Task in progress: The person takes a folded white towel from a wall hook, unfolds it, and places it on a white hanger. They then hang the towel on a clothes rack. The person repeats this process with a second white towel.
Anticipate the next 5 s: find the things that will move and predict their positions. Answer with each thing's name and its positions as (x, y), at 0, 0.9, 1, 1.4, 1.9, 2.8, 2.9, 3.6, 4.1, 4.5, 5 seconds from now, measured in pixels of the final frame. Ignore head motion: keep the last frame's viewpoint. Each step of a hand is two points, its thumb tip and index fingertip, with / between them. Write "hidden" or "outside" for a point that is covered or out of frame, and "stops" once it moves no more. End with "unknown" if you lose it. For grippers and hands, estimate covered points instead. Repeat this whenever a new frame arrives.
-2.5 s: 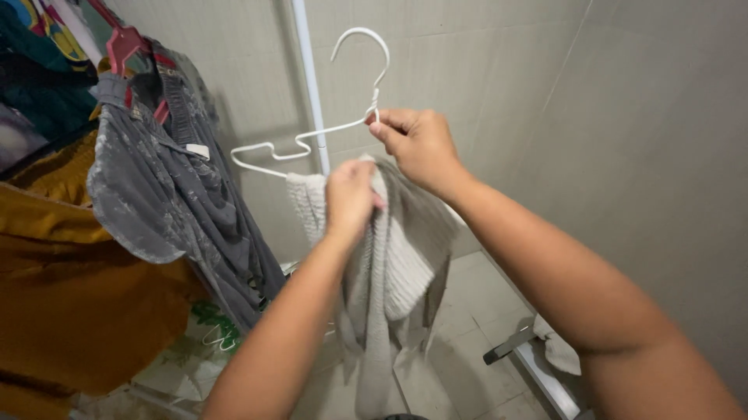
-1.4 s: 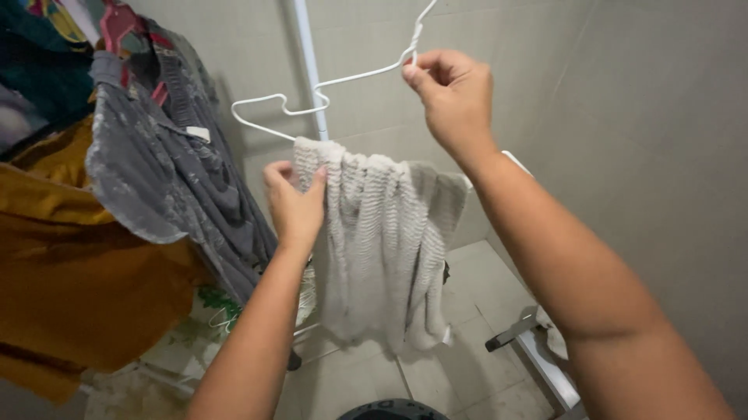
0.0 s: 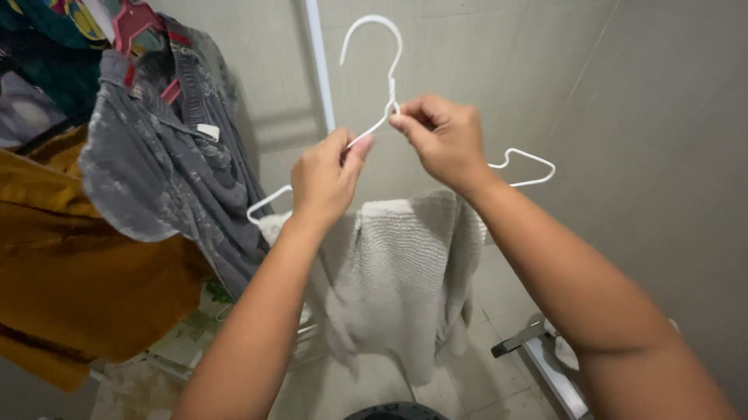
white wire hanger: (392, 123) (378, 90) (375, 90) (377, 90) (373, 100) (355, 114) (341, 111) (342, 134) (370, 119) (375, 65) (421, 97)
white ribbed towel: (392, 280) (375, 242) (376, 242) (381, 247) (382, 258) (352, 252) (343, 252) (344, 267) (354, 258) (369, 223) (382, 236)
left hand: (369, 140)/(353, 151) (357, 102)/(349, 130) (353, 103)/(346, 129) (353, 104)/(348, 128) (348, 112)/(343, 136) (333, 124)/(328, 146) (317, 124)/(314, 145) (318, 144)/(313, 166) (335, 142)/(322, 128) (301, 166)/(258, 153) (305, 142)/(299, 154)
right hand: (394, 116)/(400, 117) (424, 208)/(432, 208) (431, 203)/(438, 211) (421, 211)/(438, 217) (453, 168)/(458, 178) (415, 154)/(411, 129) (409, 155)/(405, 136) (381, 146)/(394, 156) (374, 120)/(376, 127) (418, 47)/(422, 77) (430, 93)/(430, 97)

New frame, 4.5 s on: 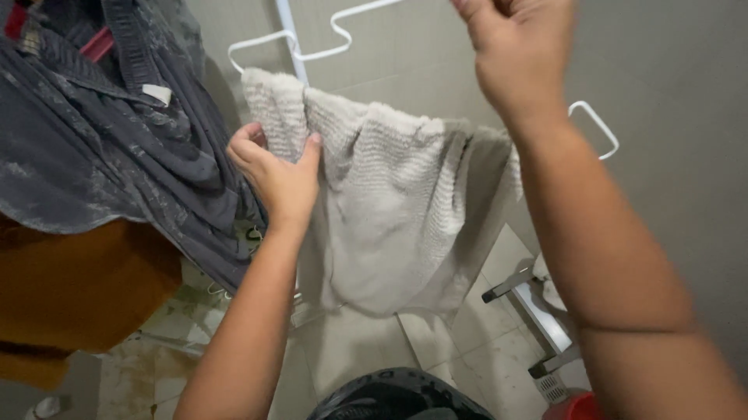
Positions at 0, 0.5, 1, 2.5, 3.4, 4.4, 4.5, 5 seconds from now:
white wire hanger: (403, 9) (456, 49) (460, 58) (485, 52) (455, 73) (386, 108) stops
white ribbed towel: (392, 201) (406, 213) (399, 230) (411, 232) (411, 219) (398, 258) (399, 259) (412, 256)
left hand: (311, 138)/(261, 127) (313, 110)/(308, 125) (316, 121)/(301, 117) (330, 140)/(303, 126) (337, 128)/(327, 128) (398, 144)/(391, 128) (408, 152)/(403, 136) (450, 188)/(443, 172)
right hand: outside/(464, 24) (469, 44)/(467, 49) (468, 55)/(465, 68) (495, 47)/(492, 53) (464, 73)/(456, 75) (401, 113)/(391, 109) (395, 111)/(384, 107) (401, 119)/(388, 115)

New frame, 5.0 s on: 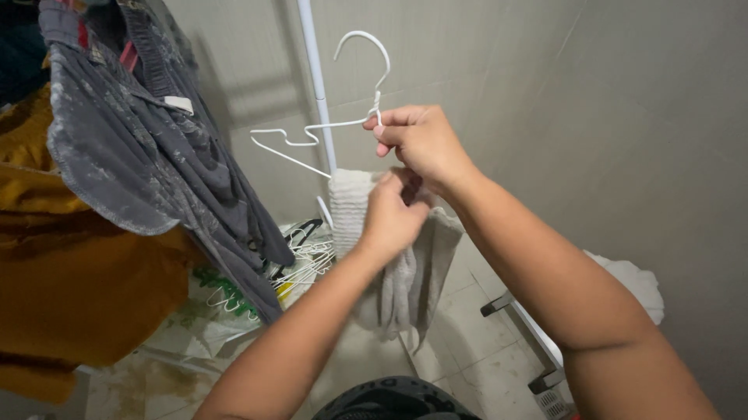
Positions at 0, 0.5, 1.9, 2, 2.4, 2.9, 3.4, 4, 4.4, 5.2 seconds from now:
white wire hanger: (363, 126) (370, 126) (422, 77) (428, 73) (448, 64) (417, 96) (411, 113) (403, 105) (398, 110) (364, 110)
white ribbed towel: (397, 262) (386, 251) (410, 240) (413, 236) (419, 231) (406, 238) (389, 249) (370, 238) (393, 259) (372, 238)
left hand: (430, 196)/(422, 181) (449, 228)/(447, 212) (374, 179)/(363, 183) (378, 179)/(367, 189) (384, 194)/(382, 197) (380, 154)/(394, 165) (352, 168)/(358, 159) (299, 151)/(289, 162) (402, 196)/(388, 199) (393, 151)/(390, 160)
right hand: (380, 131)/(367, 128) (385, 129)/(373, 127) (437, 76)/(429, 69) (442, 71)/(436, 64) (462, 64)/(456, 54) (430, 96)/(424, 89) (422, 117)/(416, 115) (416, 106)/(411, 100) (410, 114)/(402, 110) (377, 114)/(368, 111)

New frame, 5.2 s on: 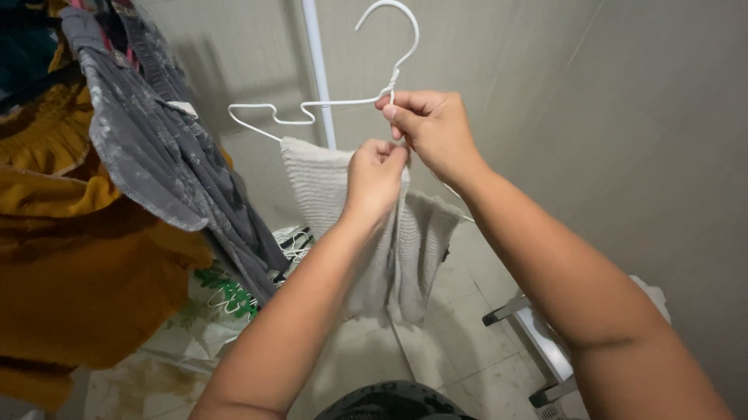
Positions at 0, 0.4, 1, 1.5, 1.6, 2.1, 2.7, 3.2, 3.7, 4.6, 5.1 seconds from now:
white wire hanger: (374, 105) (362, 104) (359, 110) (356, 104) (354, 105) (362, 102) (369, 90) (399, 118) (386, 121) (364, 119) (370, 114)
white ribbed towel: (380, 233) (361, 233) (362, 240) (368, 230) (368, 233) (386, 252) (385, 242) (370, 253) (379, 258) (371, 268) (369, 275)
left hand: (403, 148)/(400, 157) (431, 168)/(427, 155) (412, 186)/(406, 176) (453, 212)/(451, 210) (457, 222)/(459, 218) (378, 188)/(369, 179) (321, 163)/(313, 178) (282, 172)/(275, 184) (318, 182)/(280, 154) (326, 149)/(302, 136) (332, 138)/(326, 158)
right hand: (388, 109)/(378, 106) (375, 105)/(367, 104) (372, 112)/(364, 111) (368, 103)/(360, 103) (366, 106)/(358, 105) (374, 99)/(366, 96) (379, 89)/(373, 85) (412, 115)/(410, 108) (396, 115)/(394, 108) (375, 111)/(371, 106) (417, 167)/(425, 168)

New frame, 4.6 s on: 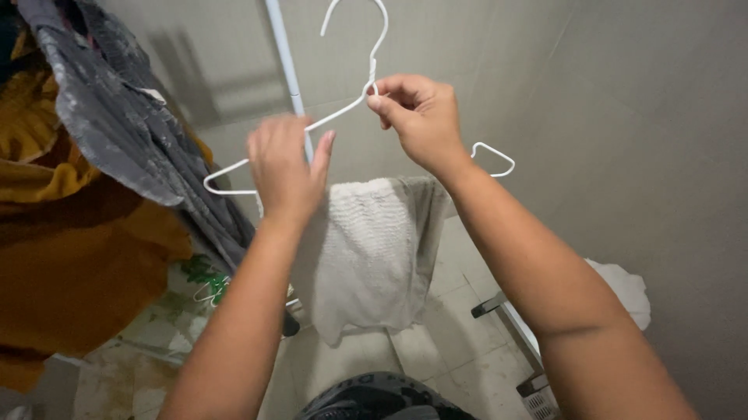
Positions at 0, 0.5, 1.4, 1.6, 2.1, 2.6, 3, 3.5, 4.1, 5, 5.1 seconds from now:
white wire hanger: (362, 105) (370, 101) (373, 108) (370, 111) (368, 106) (383, 103) (426, 35) (358, 48) (400, 60) (369, 25) (378, 8)
white ribbed towel: (365, 254) (364, 261) (364, 239) (369, 247) (374, 244) (364, 241) (403, 219) (416, 201) (382, 227) (373, 221) (380, 218)
left hand: (324, 135)/(300, 121) (331, 124)/(325, 145) (345, 121)/(330, 149) (342, 122)/(325, 149) (335, 117)/(316, 151) (348, 113)/(327, 140) (315, 142)/(294, 132) (346, 136)/(338, 125) (316, 141)/(313, 137) (333, 75)/(277, 14) (347, 62)/outside
right hand: (373, 97)/(369, 92) (415, 156)/(423, 157) (418, 146)/(421, 150) (435, 146)/(437, 151) (450, 164)/(452, 163) (405, 112)/(402, 115) (459, 48)/(456, 40) (494, 19)/(505, 42) (426, 86)/(424, 90) (384, 26)/(362, 26) (390, 13)/(369, 8)

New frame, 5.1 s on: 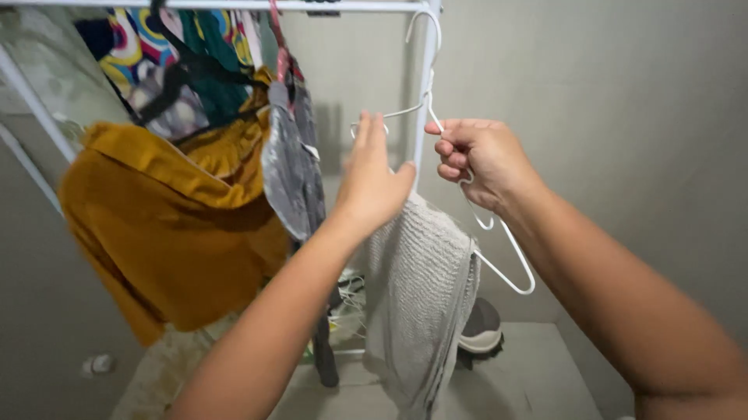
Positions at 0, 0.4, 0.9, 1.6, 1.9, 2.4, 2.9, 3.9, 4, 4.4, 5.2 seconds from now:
white wire hanger: (437, 131) (457, 99) (453, 80) (453, 95) (435, 97) (410, 99) (410, 99) (413, 100) (403, 102) (368, 96) (409, 87)
white ribbed towel: (418, 294) (427, 270) (431, 243) (435, 237) (418, 243) (405, 222) (405, 222) (383, 213) (384, 223) (362, 233) (383, 226)
gray patterned shorts on a red hanger: (294, 187) (294, 187) (294, 187) (294, 187) (294, 187) (294, 187) (294, 187) (320, 198) (318, 203) (311, 195) (287, 191)
mustard garment on a black hanger: (175, 222) (175, 222) (175, 222) (175, 222) (175, 222) (175, 222) (175, 222) (192, 217) (191, 224) (191, 219) (224, 208)
left hand: (409, 164)/(373, 113) (439, 128)/(399, 64) (439, 87)/(401, 17) (434, 91)/(397, 14) (424, 114)/(388, 42) (387, 156)/(365, 102) (395, 188)/(372, 134) (329, 145)/(315, 83) (320, 145)/(308, 85) (294, 140)/(282, 80) (277, 132)/(268, 76)
right hand: (446, 134)/(431, 129) (463, 101)/(449, 96) (459, 78)/(442, 77) (449, 103)/(442, 94) (434, 106)/(435, 77) (418, 118)/(440, 54) (435, 171)/(449, 112) (406, 125)/(408, 92) (399, 129)/(399, 93) (363, 128)/(366, 89) (396, 104)/(401, 69)

